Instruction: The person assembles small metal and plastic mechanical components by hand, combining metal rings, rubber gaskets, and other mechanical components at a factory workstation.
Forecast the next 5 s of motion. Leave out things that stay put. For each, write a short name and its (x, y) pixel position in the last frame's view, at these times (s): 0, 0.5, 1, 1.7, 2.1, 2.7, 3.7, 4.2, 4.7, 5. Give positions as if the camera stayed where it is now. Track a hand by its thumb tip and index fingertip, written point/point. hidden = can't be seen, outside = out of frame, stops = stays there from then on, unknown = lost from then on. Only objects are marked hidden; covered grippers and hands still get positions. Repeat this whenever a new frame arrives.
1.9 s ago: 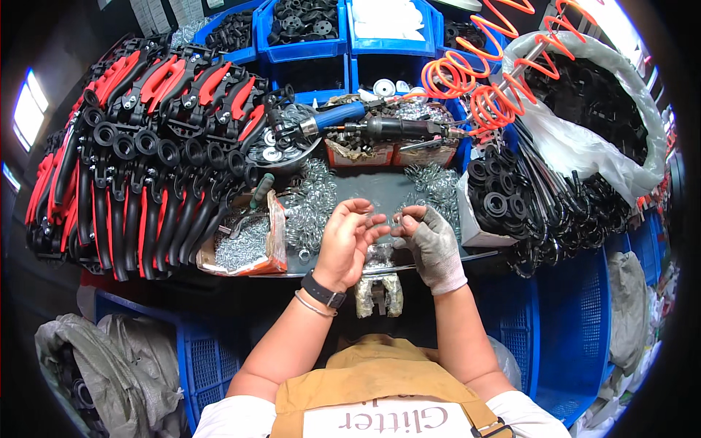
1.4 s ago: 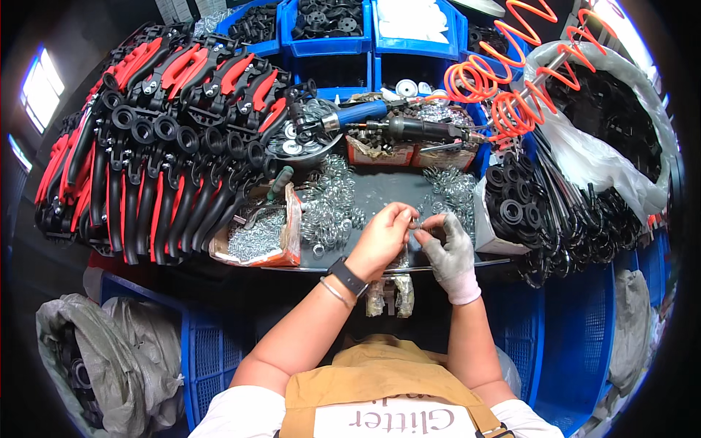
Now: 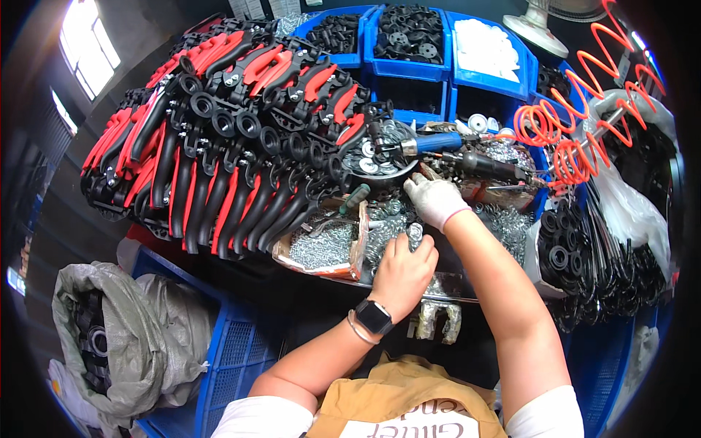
pile of silver coil springs: (387, 228) (384, 239) (395, 238) (402, 238) (385, 229) (399, 241) stops
tangled clump of silver springs: hidden hidden hidden hidden hidden (452, 197) (487, 226) (479, 233) (481, 243) (501, 243)
left hand: (422, 263)/(426, 253) (425, 276)/(431, 265) (427, 280)/(438, 265) (428, 277)/(439, 266) (442, 228)/(449, 211) (442, 186)/(453, 183) (476, 220)/(477, 214) (474, 231)/(472, 230) (479, 225)/(473, 239) (493, 250)/(498, 234)
right hand: (420, 194)/(411, 184) (411, 200)/(403, 190) (453, 214)/(446, 195) (452, 211)/(444, 202) (508, 215)/(519, 208) (520, 210)/(521, 201) (480, 235)/(486, 212) (484, 245)/(490, 232) (493, 258)/(492, 255) (500, 246)/(509, 234)

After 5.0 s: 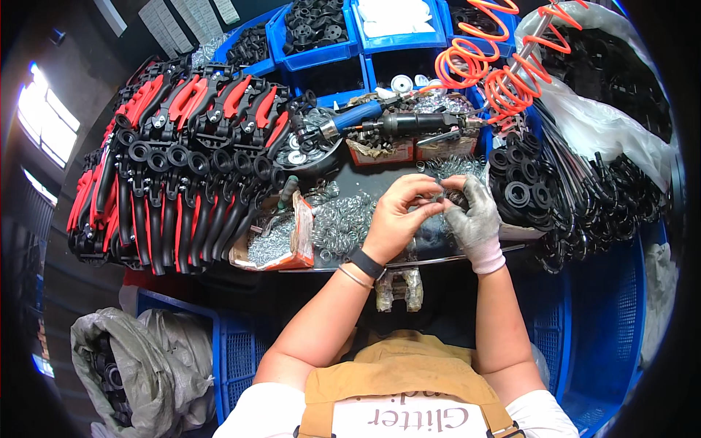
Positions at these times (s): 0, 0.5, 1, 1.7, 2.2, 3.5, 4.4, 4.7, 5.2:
tangled clump of silver springs: (444, 197) (434, 200) (424, 204) (437, 196) (429, 178) (436, 192) hidden hidden hidden
left hand: (437, 206)/(437, 188) (429, 189)/(431, 186) (416, 180)/(421, 208) (433, 201)/(429, 189) (398, 178)/(402, 189) (426, 178)/(429, 181) (415, 361)/(422, 351) (425, 340)/(419, 328) (414, 357)/(401, 358)
right hand: (444, 200)/(450, 185) (442, 207)/(448, 191) (437, 230)/(432, 225) (445, 187)/(442, 186) (435, 183)/(438, 171) (447, 200)/(449, 187) (478, 240)/(480, 235) (487, 244)/(491, 235) (487, 250)/(482, 233)

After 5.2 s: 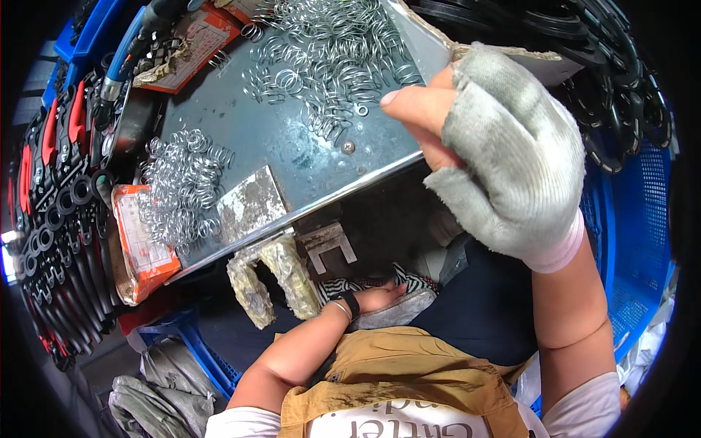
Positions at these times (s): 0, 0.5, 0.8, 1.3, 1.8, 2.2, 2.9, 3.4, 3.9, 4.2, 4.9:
tangled clump of silver springs: hidden hidden (191, 132) (186, 81) (221, 93) (228, 84) (196, 72) (205, 79) hidden hidden hidden
left hand: (407, 286)/(396, 282) (397, 317)/(400, 300) (196, 175)/(157, 104) (162, 90)/(188, 91) (198, 98)/(219, 91) (207, 87)/(203, 96) (171, 73)/(187, 90) (191, 64)/(207, 58) (236, 141)/(218, 125) (224, 141)/(218, 119) (196, 107)/(190, 77)
right hand: (439, 138)/(399, 100) (293, 106)/(277, 73) (177, 84)/(201, 131) (261, 95)/(229, 76) (215, 72)/(232, 91) (224, 55)/(242, 92) (243, 60)/(225, 44) (255, 59)/(230, 46) (265, 83)/(230, 52) (261, 71)/(241, 49) (264, 77)/(262, 57)

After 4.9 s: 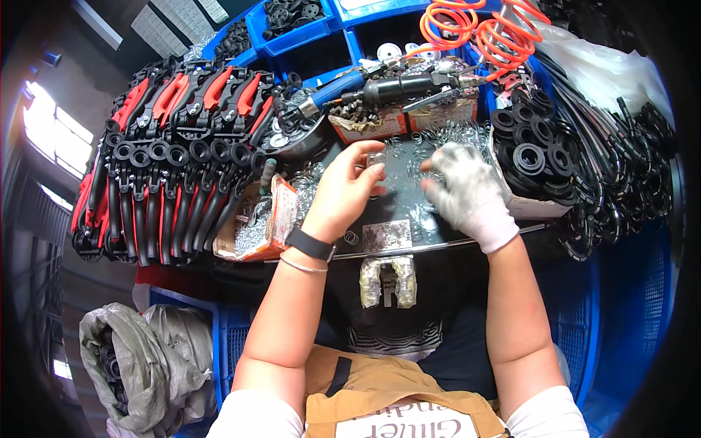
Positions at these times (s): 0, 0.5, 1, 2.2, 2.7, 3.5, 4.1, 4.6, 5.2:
interlocked silver coil springs: (375, 162) (411, 164) (402, 150) (406, 170) (418, 153) (410, 154) (444, 159) (422, 153) (412, 146)
left hand: (386, 168)/(383, 147) (403, 174)/(401, 151) (390, 134)/(396, 158) (380, 111)/(405, 122) (405, 146)/(407, 157) (406, 144)/(408, 158) (434, 165)/(435, 139) (417, 147)/(414, 142) (397, 129)/(405, 144)
right hand: (431, 175)/(433, 164) (420, 168)/(427, 154) (421, 163)/(432, 155) (419, 173)/(420, 154) (427, 158)/(432, 146) (434, 181)/(421, 172) (465, 127)/(427, 136) (428, 158)/(430, 143) (424, 154)/(426, 144)

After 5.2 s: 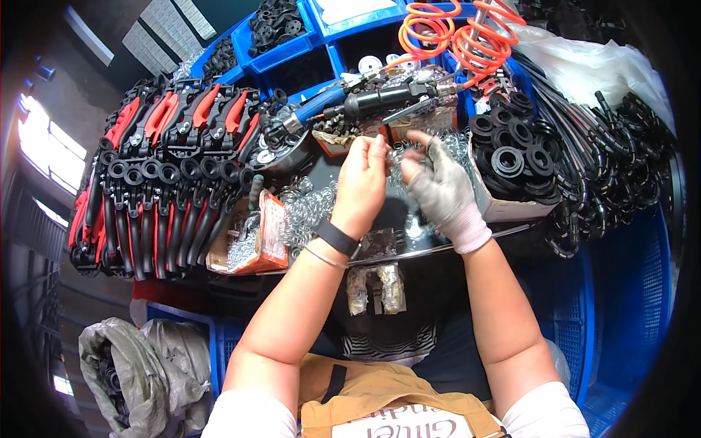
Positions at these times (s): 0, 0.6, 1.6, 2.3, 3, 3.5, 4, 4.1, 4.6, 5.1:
interlocked silver coil springs: (393, 157) (385, 168) (376, 166) (380, 164) (397, 165) (387, 176) hidden hidden hidden hidden
left hand: (378, 140)/(387, 155) (380, 142)/(394, 165) (363, 140)/(382, 162) (372, 143)/(384, 161) (388, 168)/(391, 158) (378, 167)/(386, 162) (362, 210)/(369, 196) (361, 207)/(364, 196) (377, 181)/(382, 171) (374, 185)/(379, 171)
right hand: (404, 164)/(407, 153) (404, 195)/(395, 184) (396, 201)/(386, 192) (411, 173)/(408, 157) (405, 171)/(403, 163) (411, 185)/(397, 181) (419, 170)/(411, 157) (418, 171)/(411, 157) (395, 183)/(394, 178) (394, 186)/(392, 175)

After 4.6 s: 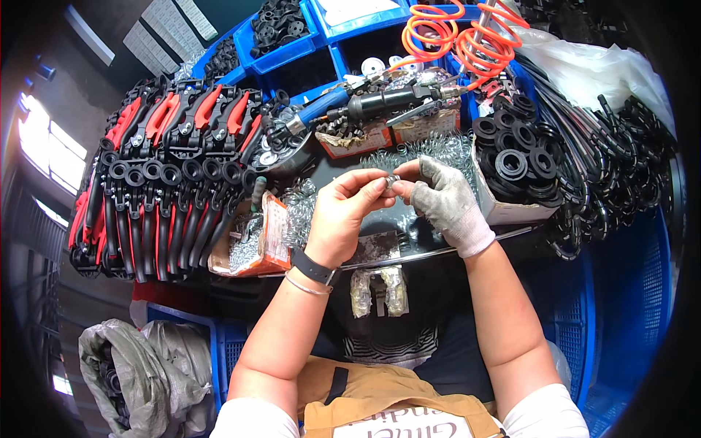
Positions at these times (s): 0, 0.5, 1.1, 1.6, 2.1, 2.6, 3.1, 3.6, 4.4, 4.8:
small silver coil springs: (391, 182) (389, 183) (388, 172) (392, 165) hidden hidden hidden hidden hidden hidden
left hand: (379, 183)/(385, 174) (377, 188)/(382, 174) (375, 166)/(382, 160) (380, 166)/(387, 160) (361, 181)/(357, 162) (367, 188)/(362, 175) (356, 199)/(357, 190) (368, 166)/(369, 171) outside (325, 351)/(335, 340)
right hand: (398, 186)/(397, 180) (397, 189)/(395, 178) (407, 187)/(397, 180) (416, 174)/(414, 155) (417, 175)/(415, 157) (405, 205)/(403, 181) (399, 189)/(401, 169) (396, 189)/(391, 169) (432, 331)/(425, 331) (453, 278)/(454, 277)

